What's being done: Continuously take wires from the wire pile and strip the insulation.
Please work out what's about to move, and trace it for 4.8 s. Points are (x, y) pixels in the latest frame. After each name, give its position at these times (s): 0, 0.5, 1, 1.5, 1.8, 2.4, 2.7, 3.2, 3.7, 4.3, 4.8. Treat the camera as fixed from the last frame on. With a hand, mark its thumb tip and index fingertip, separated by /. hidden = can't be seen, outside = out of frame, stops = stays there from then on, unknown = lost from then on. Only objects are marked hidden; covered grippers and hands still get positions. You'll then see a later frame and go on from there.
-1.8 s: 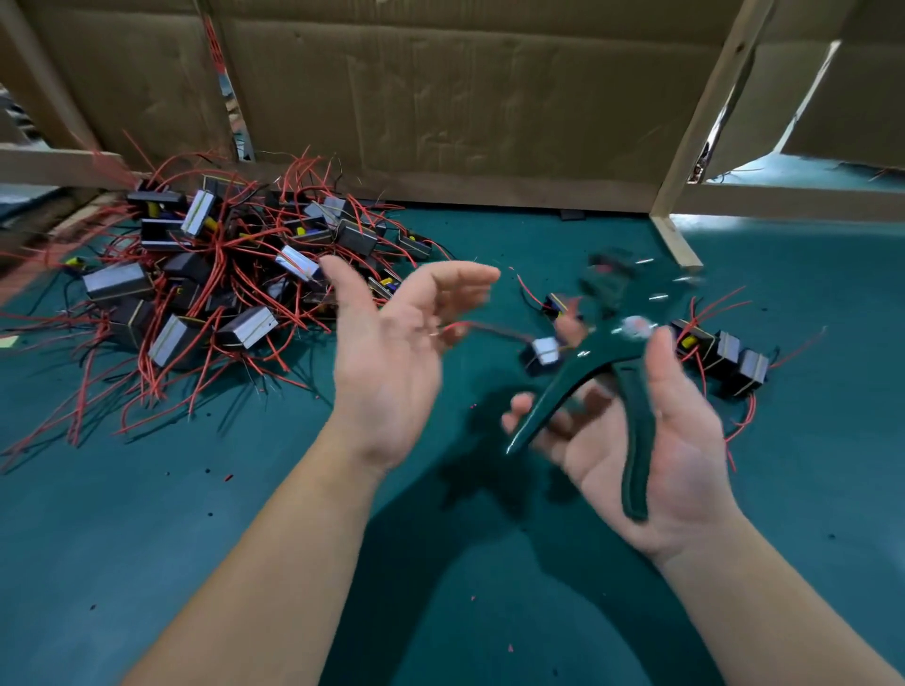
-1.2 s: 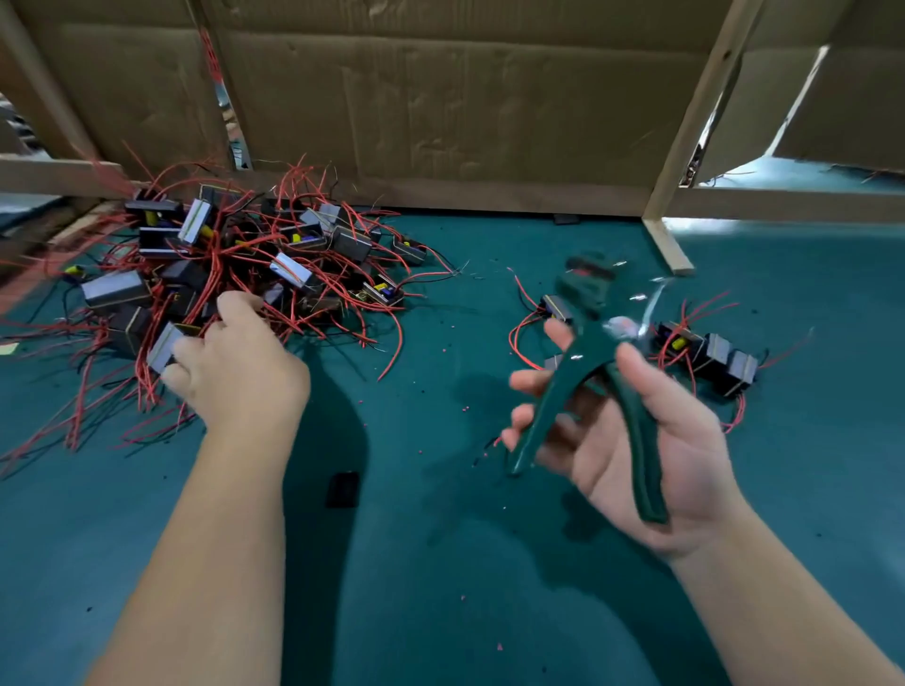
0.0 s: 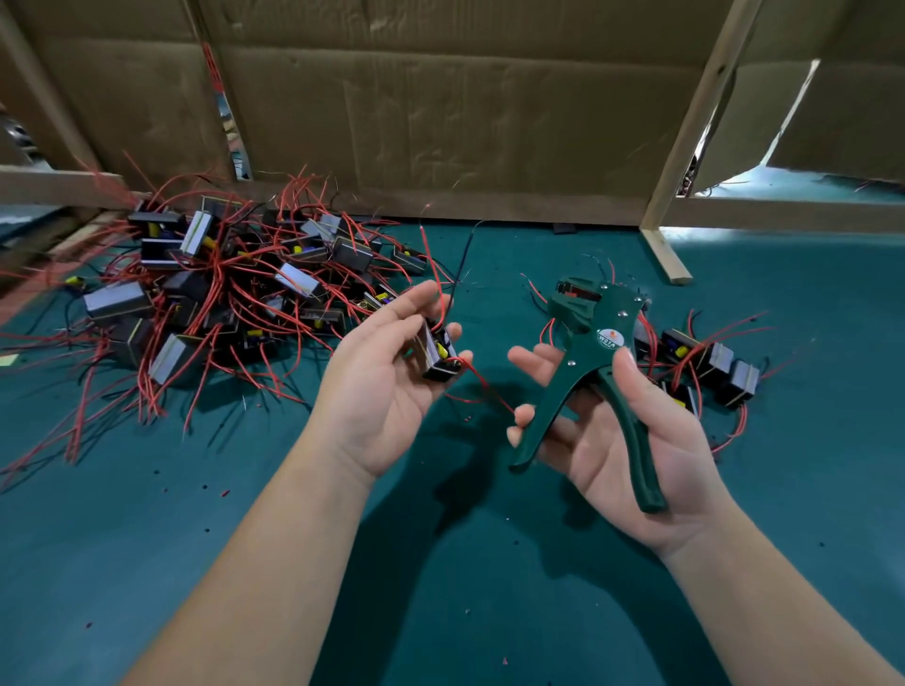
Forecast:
green wire stripper: (594, 361) (577, 372) (559, 395) (562, 399) (563, 402) (566, 393) (558, 407) (557, 414) (585, 392) (653, 358) (626, 368)
black module with red wires: (436, 354) (420, 363) (384, 343) (391, 345) (394, 346) hidden hidden hidden (422, 373) (574, 316) (596, 320)
left hand: (416, 318)/(439, 287) (470, 315)/(476, 331) (450, 313)/(458, 309) (454, 322)/(462, 319) (456, 326)/(464, 324) (446, 314)/(428, 378) (442, 326)/(401, 375) (444, 325)/(417, 378) (429, 297)/(476, 347) (348, 288)/(345, 266) (327, 330)/(321, 311)
right hand: (607, 351)/(528, 350) (570, 390)/(499, 367) (556, 435)/(482, 409) (563, 418)/(499, 427) (573, 401)/(507, 434) (579, 414)/(503, 415) (567, 439)/(491, 431) (557, 443)/(495, 450) (560, 385)/(532, 427) (599, 384)/(601, 359) (584, 402)/(583, 366)

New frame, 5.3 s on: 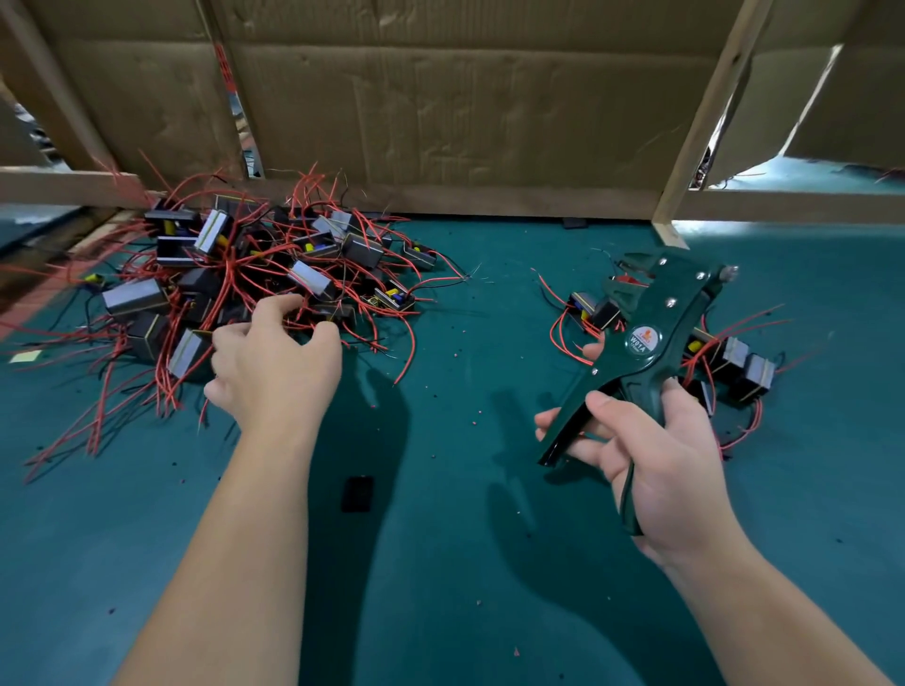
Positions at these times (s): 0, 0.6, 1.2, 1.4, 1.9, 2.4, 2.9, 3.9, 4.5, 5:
green wire stripper: (635, 364) (631, 358) (600, 367) (602, 365) (514, 450) (633, 354) (575, 377) (577, 383) (565, 400) (577, 384)
black module with red wires: hidden (329, 285) (496, 396) (513, 397) (519, 386) (525, 377) (501, 436) (425, 405) (434, 404) (442, 403)
left hand: (312, 326)/(291, 297) (424, 301)/(453, 290) (518, 477)/(514, 530) (464, 427)/(496, 446) (483, 442)/(497, 474) (524, 399)/(517, 389) (530, 378)/(544, 370) (454, 308)/(476, 353) (465, 318)/(455, 345) (474, 334)/(475, 362)
right hand: (592, 399)/(592, 368) (603, 401)/(552, 348) (633, 399)/(526, 358) (628, 402)/(534, 359) (528, 497)/(442, 468) (643, 403)/(552, 341) (587, 429)/(502, 382) (592, 414)/(504, 385) (567, 422)/(509, 435) (591, 371)/(520, 406)

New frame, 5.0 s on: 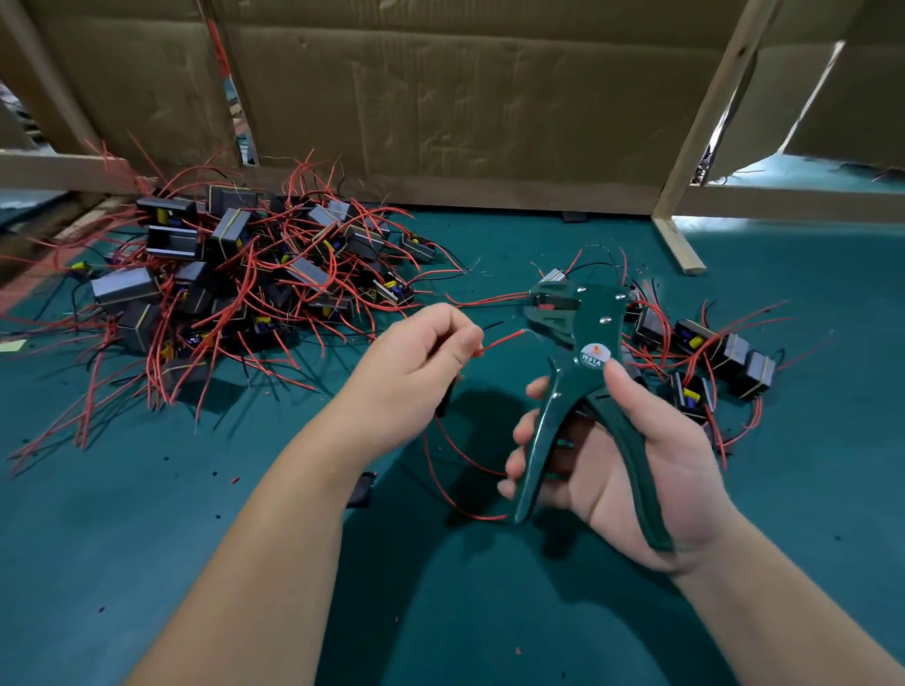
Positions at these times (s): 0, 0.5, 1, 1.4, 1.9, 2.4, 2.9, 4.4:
green wire stripper: (584, 379) (556, 405) (554, 400) (565, 395) (582, 389) (572, 398) (588, 380) (603, 361)
black module with red wires: (444, 397) (431, 376) (418, 356) (407, 339) (407, 336) (407, 333) (407, 330) hidden
left hand: (477, 327)/(478, 356) (437, 311)/(443, 333) (450, 308)/(436, 354) (468, 310)/(451, 331) (453, 317)/(446, 312) (463, 313)/(459, 312) (446, 299)/(451, 300) (512, 412)/(509, 409)
right hand: (599, 366)/(525, 401) (562, 449)/(489, 437) (556, 447)/(487, 425) (570, 441)/(495, 418) (598, 430)/(506, 411) (572, 404)/(516, 436) (589, 421)/(515, 391) (637, 404)/(524, 357)

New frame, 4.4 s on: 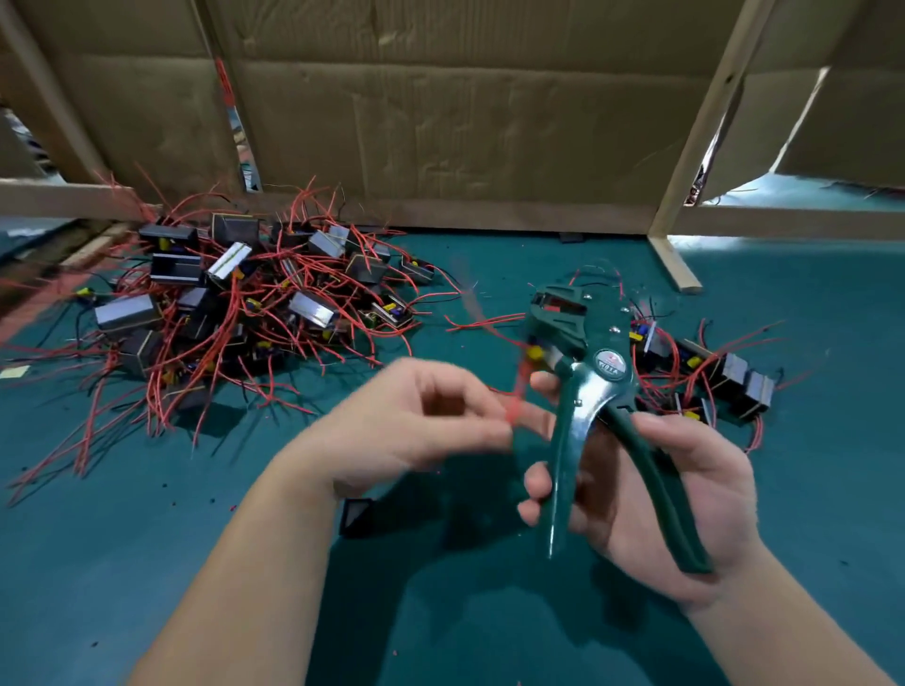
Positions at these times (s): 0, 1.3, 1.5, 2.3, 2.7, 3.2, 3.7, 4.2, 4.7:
green wire stripper: (598, 389) (591, 403) (572, 410) (581, 413) (601, 410) (598, 398) (578, 416) (581, 423) (581, 426)
black module with red wires: (539, 348) (400, 379) (397, 404) (401, 408) (401, 410) (412, 387) (402, 370) (421, 373) (426, 372)
left hand: (510, 437)/(507, 435) (419, 304)/(448, 316) (444, 314)/(451, 348) (443, 329)/(463, 335) (445, 326)/(467, 328) (446, 319)/(449, 372) (429, 302)/(420, 353) (442, 306)/(444, 353) (440, 305)/(448, 352)
right hand: (632, 433)/(520, 384) (616, 446)/(513, 410) (602, 452)/(501, 422) (589, 446)/(512, 432) (581, 400)/(548, 445) (629, 420)/(535, 403) (586, 440)/(500, 426) (579, 461)/(504, 430) (574, 454)/(518, 447)

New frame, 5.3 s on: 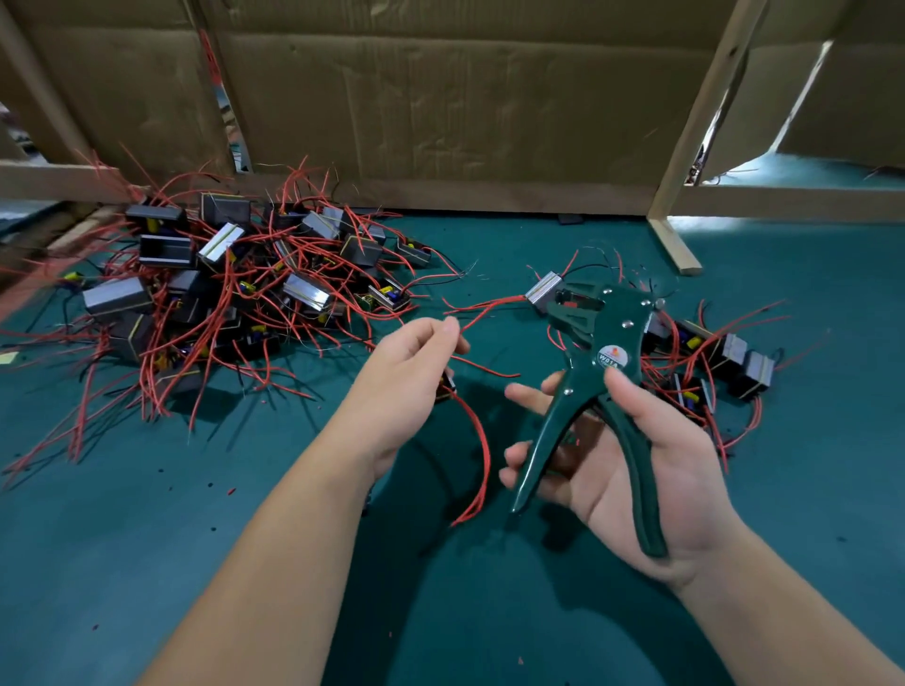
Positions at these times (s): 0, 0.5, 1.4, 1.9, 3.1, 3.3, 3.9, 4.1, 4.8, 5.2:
green wire stripper: (601, 380) (645, 353) (601, 370) (586, 378) (609, 366) stops
black module with red wires: (444, 385) (595, 295) (688, 311) stops
black module with red wires: hidden hidden (379, 266) (412, 333) (468, 266) (447, 330) (349, 406) (350, 407) (353, 397) hidden
left hand: (459, 309)/(478, 351) (392, 299)/(407, 289) (361, 277)/(373, 229) (442, 352)/(487, 381) (430, 289)/(434, 260) (466, 320)/(440, 293) (500, 338)/(497, 317) (506, 346)/(500, 325) (502, 380)/(501, 396) (444, 307)/(449, 316)
right hand: (600, 374)/(533, 392) (599, 388)/(587, 348) (582, 420)/(530, 373) (606, 422)/(516, 376) (624, 417)/(527, 367) (624, 410)/(521, 364) (610, 415)/(515, 364) (596, 421)/(517, 363) (578, 423)/(518, 367) (624, 416)/(518, 363)

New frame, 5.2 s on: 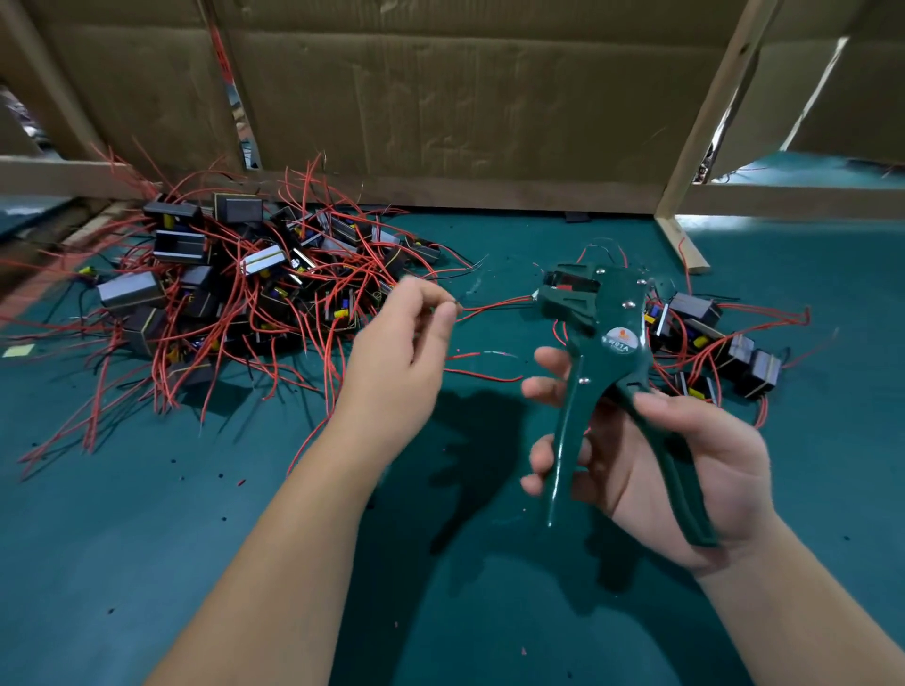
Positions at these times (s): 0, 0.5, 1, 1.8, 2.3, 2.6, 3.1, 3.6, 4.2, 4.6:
green wire stripper: (608, 365) (565, 393) (573, 400) (556, 398) (555, 402) (580, 393) (582, 374) (684, 350) (629, 355) (626, 354)
black module with red wires: hidden hidden hidden hidden hidden (360, 391) (511, 396) (590, 377) (695, 351) (695, 351)
black module with red wires: hidden hidden hidden hidden hidden hidden hidden (340, 304) (413, 258) (534, 360)
left hand: (452, 304)/(457, 313) (460, 311)/(468, 321) (475, 322)/(477, 329) (448, 319)/(463, 325) (464, 325)/(466, 340) (475, 325)/(479, 344) (490, 336)/(477, 367) (353, 344)/(357, 313) (407, 275)/(379, 247) (523, 382)/(499, 348)
right hand: (629, 412)/(525, 359) (572, 444)/(494, 417) (566, 409)/(519, 437) (572, 429)/(493, 420) (557, 437)/(496, 436) (561, 388)/(534, 431) (621, 371)/(501, 358) (624, 365)/(643, 348) (600, 399)/(565, 352) (657, 395)/(549, 338)

